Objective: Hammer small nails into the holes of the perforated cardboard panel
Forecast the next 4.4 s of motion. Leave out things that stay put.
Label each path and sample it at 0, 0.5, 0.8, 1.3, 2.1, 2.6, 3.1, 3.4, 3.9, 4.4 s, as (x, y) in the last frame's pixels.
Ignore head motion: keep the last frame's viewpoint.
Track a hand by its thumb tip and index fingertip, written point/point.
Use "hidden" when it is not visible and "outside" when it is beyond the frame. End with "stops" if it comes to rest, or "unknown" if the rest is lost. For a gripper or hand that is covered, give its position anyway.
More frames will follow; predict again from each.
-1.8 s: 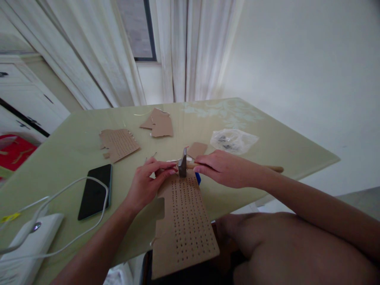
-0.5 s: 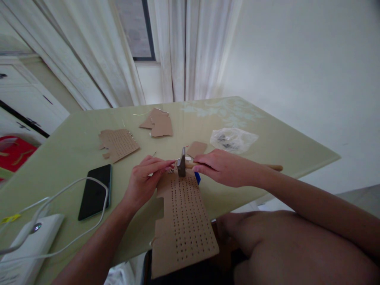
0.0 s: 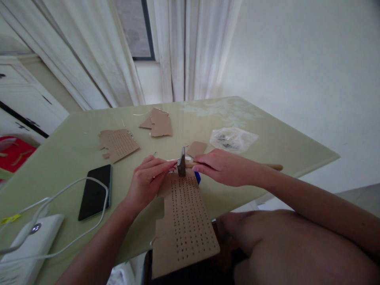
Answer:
hammer with wooden handle: (216, 165) (216, 160) (213, 160) (217, 155) (217, 156) (210, 167) (244, 151) (262, 190) (265, 190) (212, 155)
long perforated cardboard panel: (184, 217) (184, 217) (184, 217) (184, 217) (184, 217) (184, 217) (183, 209) (184, 208) (186, 202) (186, 192)
left hand: (168, 167)/(178, 162) (173, 168)/(174, 167) (174, 170)/(174, 170) (173, 170)/(171, 169) (178, 177)/(174, 163) (179, 179)/(173, 164) (171, 165)/(163, 151) (175, 166)/(172, 160) (174, 166)/(175, 167) (165, 161)/(175, 167)
right hand: (192, 167)/(198, 173) (191, 160)/(197, 168) (188, 157)/(194, 164) (188, 152)/(194, 160) (189, 152)/(194, 161) (184, 162)/(190, 168) (213, 149)/(216, 151) (236, 181)/(230, 177) (237, 171)/(227, 168) (201, 132)/(196, 137)

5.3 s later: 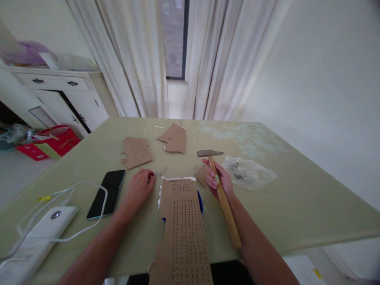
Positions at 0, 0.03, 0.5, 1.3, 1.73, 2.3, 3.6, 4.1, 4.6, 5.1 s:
hammer with wooden handle: (222, 195) (222, 195) (219, 195) (219, 199) (219, 199) (219, 200) (209, 210) (209, 208) (213, 205) (212, 204)
small metal nail: (156, 174) (155, 175) (155, 164) (179, 185) (178, 186) (178, 186) (177, 185) (179, 185) stops
left hand: (154, 176)/(153, 178) (154, 176)/(153, 178) (157, 164)/(156, 163) (177, 184)/(179, 184) (177, 185)/(180, 185) (178, 185)/(180, 187) (173, 184)/(178, 183) (175, 185)/(179, 184) (176, 184)/(179, 185) (177, 186)/(181, 188)
right hand: (211, 161)/(203, 160) (211, 161)/(203, 160) (209, 160)/(201, 160) (209, 163)/(200, 162) (210, 162)/(202, 161) (210, 163)/(201, 162) (201, 166)/(197, 168) (201, 166)/(196, 169) (187, 191)/(191, 177) (187, 191)/(191, 177)

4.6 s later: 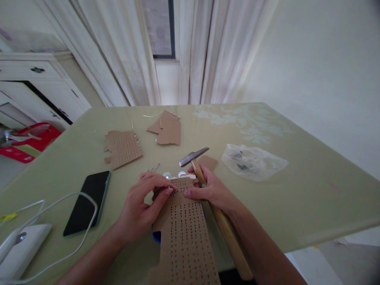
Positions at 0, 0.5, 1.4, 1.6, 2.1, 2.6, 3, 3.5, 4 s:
hammer with wooden handle: (216, 208) (214, 208) (214, 208) (214, 208) (215, 208) (224, 201) (255, 201) (246, 202) (237, 201)
left hand: (169, 187)/(173, 189) (171, 189)/(176, 192) (172, 189)/(176, 192) (172, 190)/(175, 193) (172, 190)/(176, 193) (175, 190)/(177, 193) (177, 189)/(179, 190) (177, 189)/(180, 192) (182, 198)/(183, 185)
right hand: (183, 194)/(188, 173) (183, 195)/(188, 174) (182, 195)/(188, 176) (183, 195)/(188, 176) (183, 195)/(187, 177) (207, 163)/(200, 166) (202, 180)/(205, 184) (201, 184)/(205, 187) (198, 190)/(202, 192)

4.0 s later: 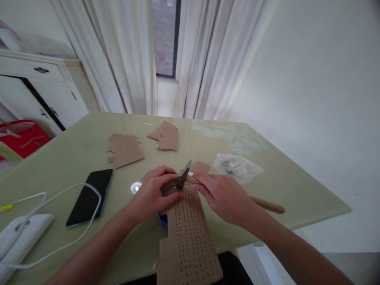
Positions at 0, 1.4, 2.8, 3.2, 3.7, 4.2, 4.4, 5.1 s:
hammer with wooden handle: (226, 191) (215, 190) (215, 192) (215, 192) (215, 192) (215, 192) (215, 192) (238, 185)
small metal nail: hidden (157, 165) (181, 182) stops
left hand: (182, 192)/(182, 182) (154, 166)/(153, 168) (179, 179)/(182, 181) (180, 180)/(183, 182) (181, 181)/(184, 183) stops
right hand: (197, 183)/(199, 186) (207, 158)/(201, 163) (205, 159)/(199, 164) (205, 159)/(199, 164) (205, 159)/(199, 164) (204, 159)/(198, 165) (204, 159)/(198, 165) (205, 175)/(205, 179)

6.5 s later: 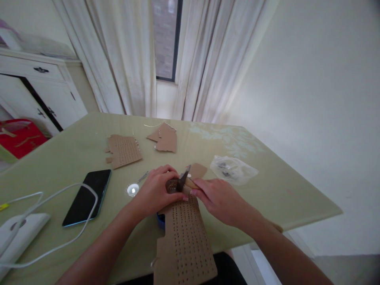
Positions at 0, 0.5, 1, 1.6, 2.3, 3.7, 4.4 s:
hammer with wooden handle: (224, 201) (216, 186) (215, 192) (215, 193) (214, 193) (213, 192) (228, 193)
small metal nail: hidden hidden (148, 173) (165, 164) (181, 184) (184, 186) (183, 187)
left hand: (187, 197)/(181, 184) (156, 161)/(155, 162) (147, 172)/(146, 175) (163, 166)/(163, 165) (178, 182)/(179, 182) (182, 186)/(183, 189) (184, 186)/(183, 189)
right hand: (194, 187)/(197, 192) (205, 155)/(200, 159) (210, 160)/(203, 163) (210, 160)/(203, 164) (209, 161)/(202, 165) (206, 161)/(200, 165) (202, 180)/(203, 184)

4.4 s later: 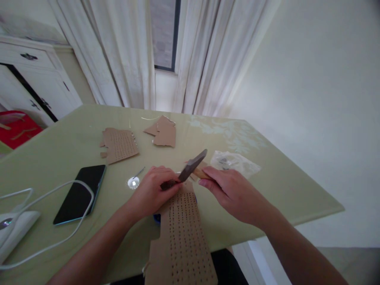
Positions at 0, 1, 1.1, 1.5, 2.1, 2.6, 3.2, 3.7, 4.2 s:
hammer with wooden handle: (229, 193) (231, 194) (226, 200) (224, 199) (217, 189) (217, 192) stops
small metal nail: (140, 172) (140, 172) (140, 172) (140, 172) (141, 170) (141, 170) (182, 180) stops
left hand: (181, 183)/(181, 186) (184, 189)/(184, 180) (185, 190)/(184, 178) (183, 190)/(185, 175) (141, 166)/(139, 170) (138, 169)/(137, 173) (178, 181)/(181, 181) stops
right hand: (201, 178)/(202, 182) (200, 179)/(201, 181) (197, 183)/(199, 186) (196, 183)/(197, 187) (207, 157)/(200, 160) stops

